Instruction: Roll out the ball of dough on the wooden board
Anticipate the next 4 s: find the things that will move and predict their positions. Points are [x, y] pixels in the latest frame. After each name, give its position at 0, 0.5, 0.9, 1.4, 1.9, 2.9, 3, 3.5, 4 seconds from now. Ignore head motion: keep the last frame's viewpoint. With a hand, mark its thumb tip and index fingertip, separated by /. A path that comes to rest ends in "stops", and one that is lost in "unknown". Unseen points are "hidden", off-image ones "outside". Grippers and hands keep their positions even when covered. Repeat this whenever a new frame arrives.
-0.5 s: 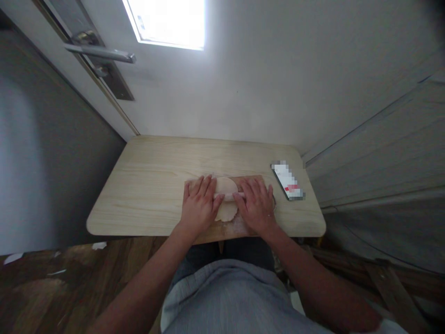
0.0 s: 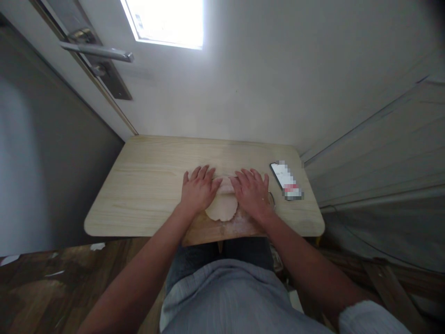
wooden rolling pin: [226, 186] [228, 203] [228, 199] [225, 186] [227, 194] [229, 207] [228, 206] [235, 206] [233, 194]
left hand: [219, 180]/[216, 169] [220, 210]/[216, 189] [220, 201]/[216, 183] [219, 177]/[217, 167] [220, 190]/[218, 178] [218, 222]/[218, 205] [217, 219]/[218, 205] [226, 187]/[225, 178] [229, 172]/[227, 165]
right hand: [233, 180]/[235, 173] [235, 211]/[240, 193] [235, 204]/[240, 189] [232, 182]/[235, 173] [233, 198]/[237, 184] [236, 214]/[237, 201] [236, 212]/[237, 202] [248, 207]/[248, 202] [247, 185]/[248, 176]

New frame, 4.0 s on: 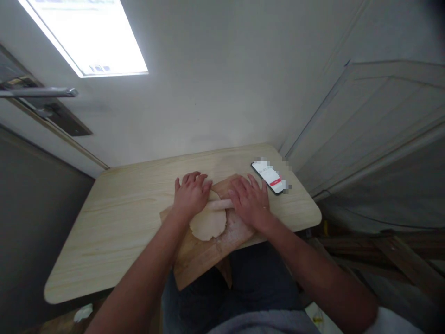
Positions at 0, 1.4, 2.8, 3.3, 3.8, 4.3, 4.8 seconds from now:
wooden rolling pin: [220, 205] [227, 223] [212, 197] [210, 201] [213, 206] [215, 213] [217, 220]
left hand: [210, 183]/[207, 177] [218, 219]/[215, 203] [195, 182]/[195, 179] [199, 180]/[196, 175] [202, 188]/[200, 181] [204, 196]/[200, 184] [207, 212]/[201, 196]
right hand: [231, 191]/[231, 182] [239, 228]/[241, 208] [217, 197]/[225, 198] [216, 185]/[222, 176] [220, 191]/[224, 179] [222, 202]/[228, 188] [225, 218]/[230, 201]

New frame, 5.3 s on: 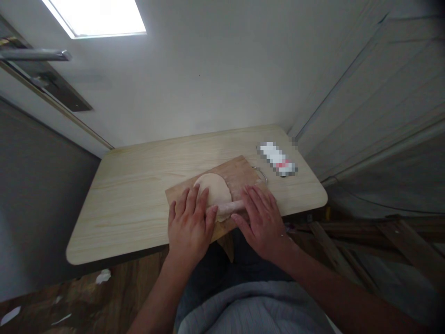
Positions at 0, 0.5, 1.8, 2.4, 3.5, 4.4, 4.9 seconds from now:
wooden rolling pin: [224, 209] [222, 211] [214, 186] [218, 193] [221, 204] [213, 184] [215, 189]
left hand: [214, 209]/[209, 190] [213, 214]/[207, 193] [203, 172]/[200, 164] [207, 185]/[203, 174] [212, 208]/[210, 189] [201, 172]/[203, 165] [207, 180]/[202, 169]
right hand: [235, 217]/[239, 192] [235, 222]/[242, 193] [217, 170]/[223, 156] [223, 186]/[229, 172] [229, 209]/[235, 184] [214, 167]/[219, 156] [221, 180]/[226, 168]

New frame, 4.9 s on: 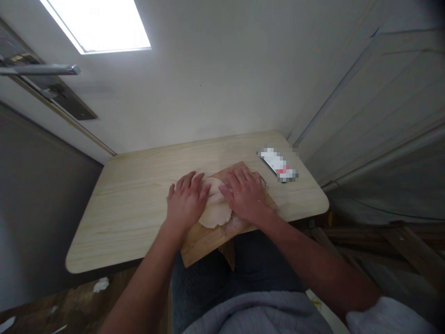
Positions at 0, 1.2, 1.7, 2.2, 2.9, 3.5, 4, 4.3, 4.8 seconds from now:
wooden rolling pin: [216, 196] [240, 206] [244, 202] [240, 192] [244, 199] [237, 191] [234, 183] [233, 180] [237, 194]
left hand: [208, 186]/[203, 175] [224, 207]/[221, 197] [224, 183]/[221, 175] [223, 162]/[220, 160] [217, 178]/[214, 173] [222, 177]/[218, 168] [217, 161]/[215, 160] [214, 156]/[213, 158] [226, 185]/[223, 176]
right hand: [222, 187]/[227, 174] [254, 210]/[252, 202] [250, 207]/[253, 186] [244, 182]/[249, 167] [236, 212]/[237, 190] [232, 191]/[232, 177] [226, 172]/[226, 161] [226, 168]/[226, 157] [235, 197]/[234, 182]

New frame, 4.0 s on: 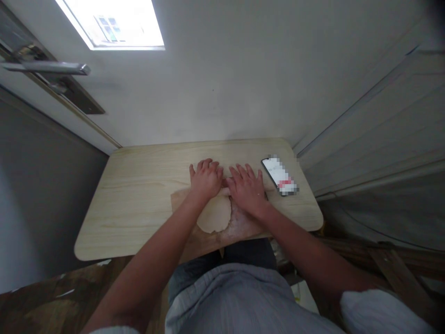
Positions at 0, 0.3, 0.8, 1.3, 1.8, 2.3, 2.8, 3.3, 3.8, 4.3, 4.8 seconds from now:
wooden rolling pin: [235, 191] [235, 188] [237, 204] [240, 215] [196, 222] [186, 215] [187, 204] [186, 195] [184, 206] [182, 221] [196, 223]
left hand: [221, 168]/[219, 165] [219, 163]/[218, 163] [228, 195]/[225, 184] [231, 223]/[232, 212] [176, 234]/[181, 220] [182, 223]/[180, 206] [184, 198]/[185, 187] [185, 181]/[186, 175] [186, 198]/[187, 186] [189, 229]/[190, 212] [195, 229]/[194, 219]
right hand: [229, 180]/[230, 168] [229, 175]/[231, 163] [235, 208]/[236, 192] [253, 217]/[251, 208] [218, 218]/[215, 209] [205, 202]/[206, 185] [201, 184]/[202, 171] [200, 172]/[202, 163] [200, 188]/[204, 172] [201, 221]/[205, 198] [219, 223]/[217, 212]

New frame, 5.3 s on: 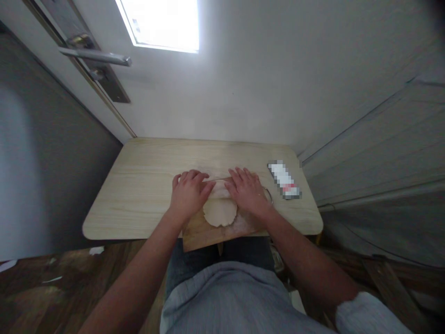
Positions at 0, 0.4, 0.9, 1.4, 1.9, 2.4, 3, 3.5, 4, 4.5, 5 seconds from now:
wooden rolling pin: [214, 189] [217, 200] [216, 211] [216, 218] [216, 188] [217, 198] [216, 209] [215, 186] [215, 183] [216, 201] [224, 203]
left hand: [213, 183]/[209, 178] [212, 187]/[209, 178] [209, 210]/[210, 194] [207, 226]/[208, 204] [213, 177]/[212, 167] [214, 190]/[211, 178] [213, 214]/[212, 193] [211, 169]/[209, 162] [211, 163]/[206, 166] [216, 206]/[213, 190] [199, 180]/[201, 177]
right hand: [227, 184]/[230, 171] [228, 199]/[232, 183] [228, 226]/[234, 202] [231, 241]/[234, 214] [225, 183]/[231, 169] [225, 197]/[231, 181] [227, 218]/[232, 197] [220, 172]/[226, 161] [220, 167]/[226, 162] [225, 211]/[229, 193] [241, 215]/[243, 208]

